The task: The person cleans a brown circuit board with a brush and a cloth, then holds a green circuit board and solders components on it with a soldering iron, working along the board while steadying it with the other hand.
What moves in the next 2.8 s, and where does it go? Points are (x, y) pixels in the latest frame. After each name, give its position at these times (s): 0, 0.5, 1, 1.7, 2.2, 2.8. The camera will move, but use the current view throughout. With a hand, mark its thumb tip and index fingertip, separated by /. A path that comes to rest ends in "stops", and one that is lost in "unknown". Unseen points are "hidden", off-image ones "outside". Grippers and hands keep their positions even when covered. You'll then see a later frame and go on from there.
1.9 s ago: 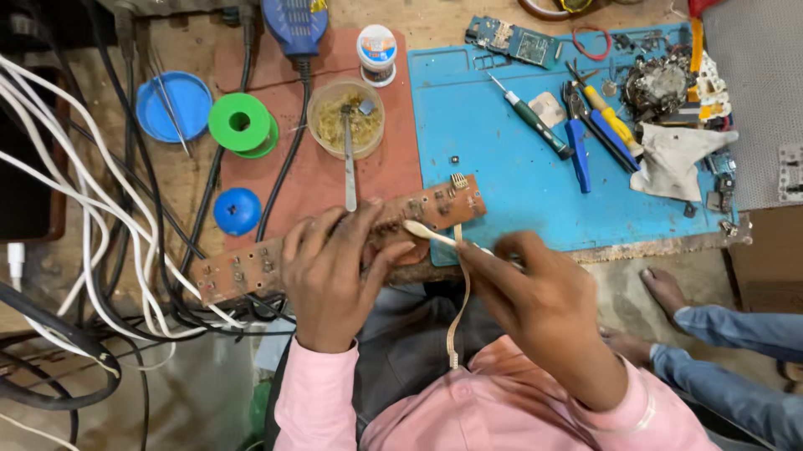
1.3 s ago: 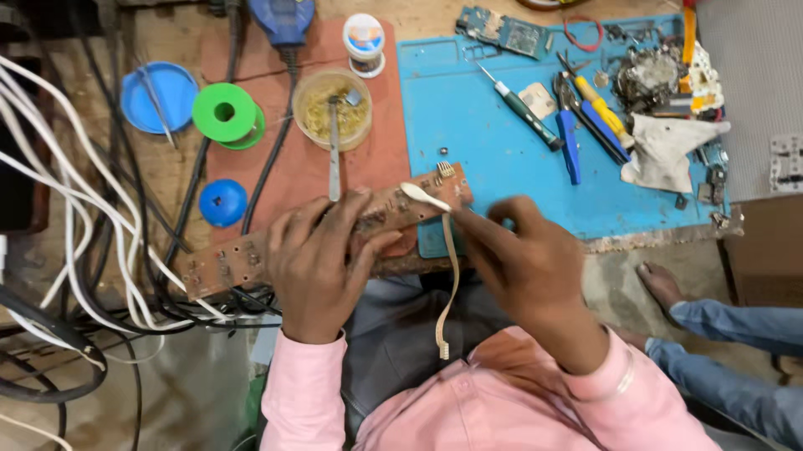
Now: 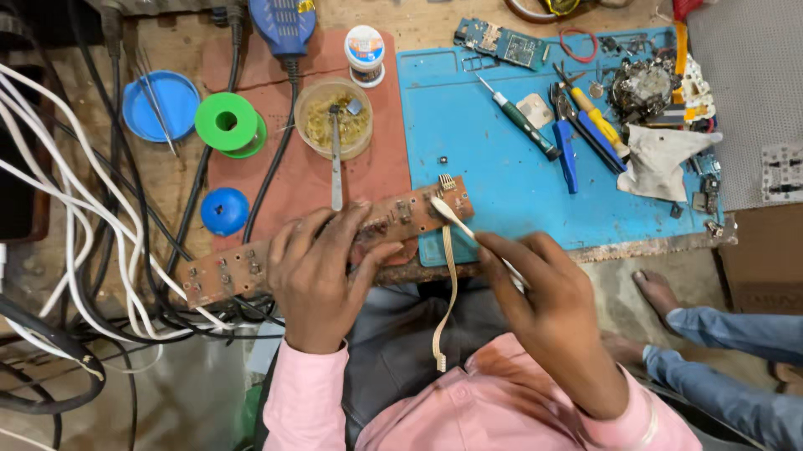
white toothbrush: (477, 238) (473, 248) (439, 228) (445, 231) (473, 214) (486, 210)
right hand: (484, 259)/(482, 233) (477, 270)/(472, 241) (447, 260)/(446, 231) (460, 267)/(458, 241) (491, 226)/(487, 207) (491, 219)/(485, 201)

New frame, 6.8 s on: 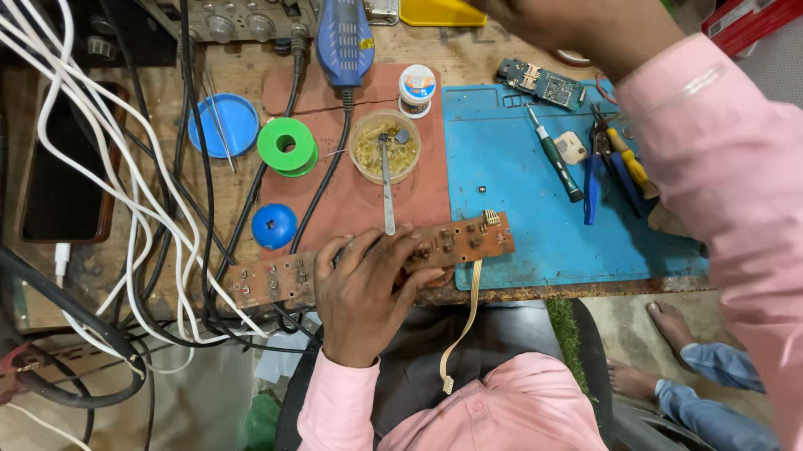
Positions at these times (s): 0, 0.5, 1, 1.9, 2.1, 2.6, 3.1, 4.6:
white toothbrush: hidden (508, 277) (550, 266) (510, 259) (542, 258) (539, 204) (538, 197) (538, 197)
left hand: (431, 268)/(412, 237) (430, 278)/(411, 246) (429, 277)/(409, 247) (424, 276)/(405, 248) (424, 272)/(405, 246) (422, 262)/(405, 233) (422, 273)/(403, 241) (428, 238)/(410, 238)

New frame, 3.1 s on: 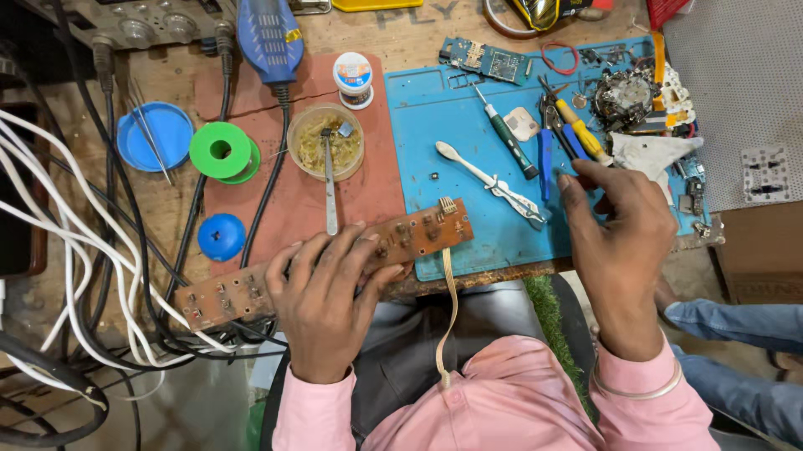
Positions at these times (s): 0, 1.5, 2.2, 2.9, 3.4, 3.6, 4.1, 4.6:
long brown and green circuit board with ribbon cable: (326, 264) (330, 257) (331, 254) (331, 256) (331, 248) (329, 247) (352, 263) (371, 298)
left hand: (393, 268)/(369, 238) (393, 232)/(375, 234) (392, 230)/(374, 228) (390, 232)/(375, 230) (391, 220)/(374, 217) (390, 220)/(374, 218) (400, 253)/(384, 242) (434, 311)/(413, 285)
right hand: (565, 185)/(578, 167) (481, 221)/(477, 199) (487, 220)/(474, 194) (484, 220)/(474, 195) (469, 256)/(464, 256) (449, 265)/(467, 258) (457, 255)/(489, 215) (485, 259)/(504, 247)

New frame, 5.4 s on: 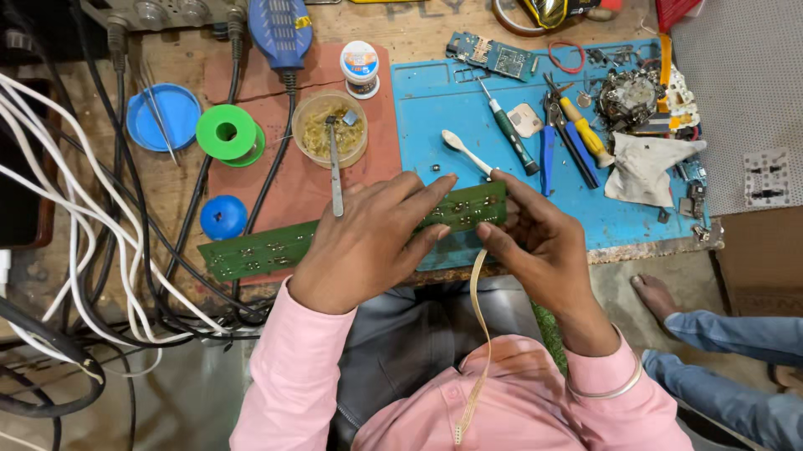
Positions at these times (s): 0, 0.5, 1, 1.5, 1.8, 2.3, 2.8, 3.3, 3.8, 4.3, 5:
long brown and green circuit board with ribbon cable: (355, 231) (355, 238) (366, 272) (365, 272) (360, 268) (360, 265) (358, 266) (358, 266) (347, 258) (344, 257) (340, 256)
white toothbrush: (483, 167) (483, 167) (483, 167) (483, 167) (483, 167) (483, 167) (483, 167) (483, 167) (483, 167) (497, 180) (476, 232)
left hand: (443, 234)/(450, 176) (449, 239)/(442, 207) (442, 270)/(447, 260) (448, 286)/(426, 241) (447, 290)/(446, 246) (455, 294)/(470, 246) (446, 287)/(464, 251) (447, 289)/(462, 249) (441, 265)/(443, 226) (437, 258)/(419, 225) (436, 258)/(417, 223)
right hand: (483, 230)/(496, 175) (483, 234)/(500, 192) (490, 273)/(513, 262) (490, 268)/(513, 267) (482, 265)/(509, 263) (488, 260)/(509, 263) (484, 259)/(504, 261) (484, 259)/(503, 261) (513, 224)/(514, 204) (530, 223)/(518, 188) (498, 258)/(491, 232)

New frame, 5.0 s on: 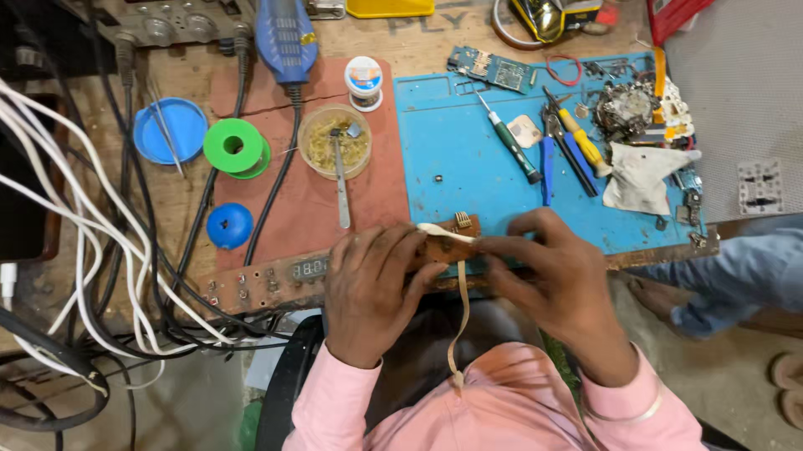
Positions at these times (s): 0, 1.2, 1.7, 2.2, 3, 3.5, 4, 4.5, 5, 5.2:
long brown and green circuit board with ribbon cable: (343, 266) (350, 260) (350, 261) (355, 255) (348, 252) (348, 252) (348, 261) (341, 264) (356, 271) (356, 272)
white toothbrush: (478, 242) (496, 206) (496, 206) (496, 206) (496, 206) (496, 206) (496, 206) (516, 202) (486, 229) (473, 237)
small dark bottle: hidden hidden (579, 106) (493, 193) (589, 107) hidden hidden hidden hidden hidden
left hand: (438, 267)/(418, 232) (437, 261)/(419, 238) (445, 259)/(424, 240) (444, 251)/(419, 233) (440, 250)/(418, 229) (436, 250)/(414, 230) (439, 259)/(416, 236) (434, 252)/(411, 230) (440, 242)/(422, 223) (440, 248)/(423, 231)

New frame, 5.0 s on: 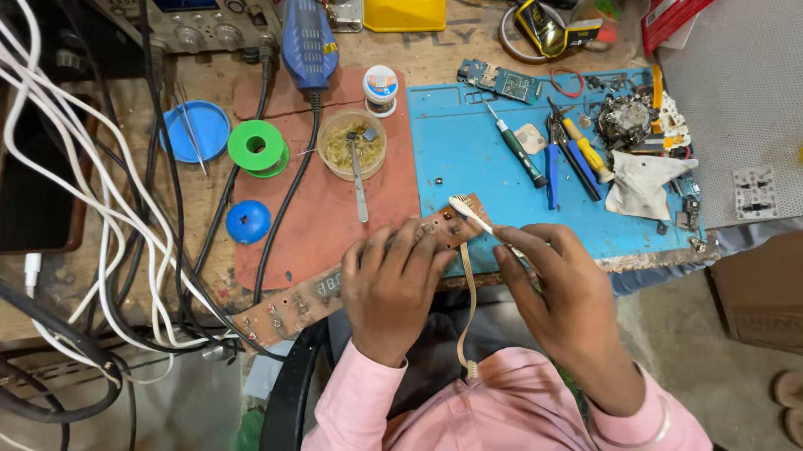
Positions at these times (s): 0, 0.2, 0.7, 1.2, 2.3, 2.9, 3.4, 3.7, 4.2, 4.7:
white toothbrush: (493, 233) (480, 242) (471, 233) (508, 243) (502, 206) (490, 222) (492, 229) (501, 224) (508, 216) (503, 234)
left hand: (446, 248)/(429, 229) (445, 254)/(429, 237) (447, 263)/(430, 241) (446, 262)/(429, 240) (449, 265)/(431, 244) (451, 267)/(434, 247) (449, 268)/(432, 248) (449, 270)/(416, 234) stops
right hand: (507, 258)/(510, 231) (484, 260)/(482, 235) (490, 255)/(486, 232) (508, 254)/(502, 230) (500, 223)/(484, 208) (510, 233)/(495, 214) (514, 242)/(502, 226) (512, 243)/(501, 226) (505, 231)/(489, 214) (518, 246)/(504, 224)

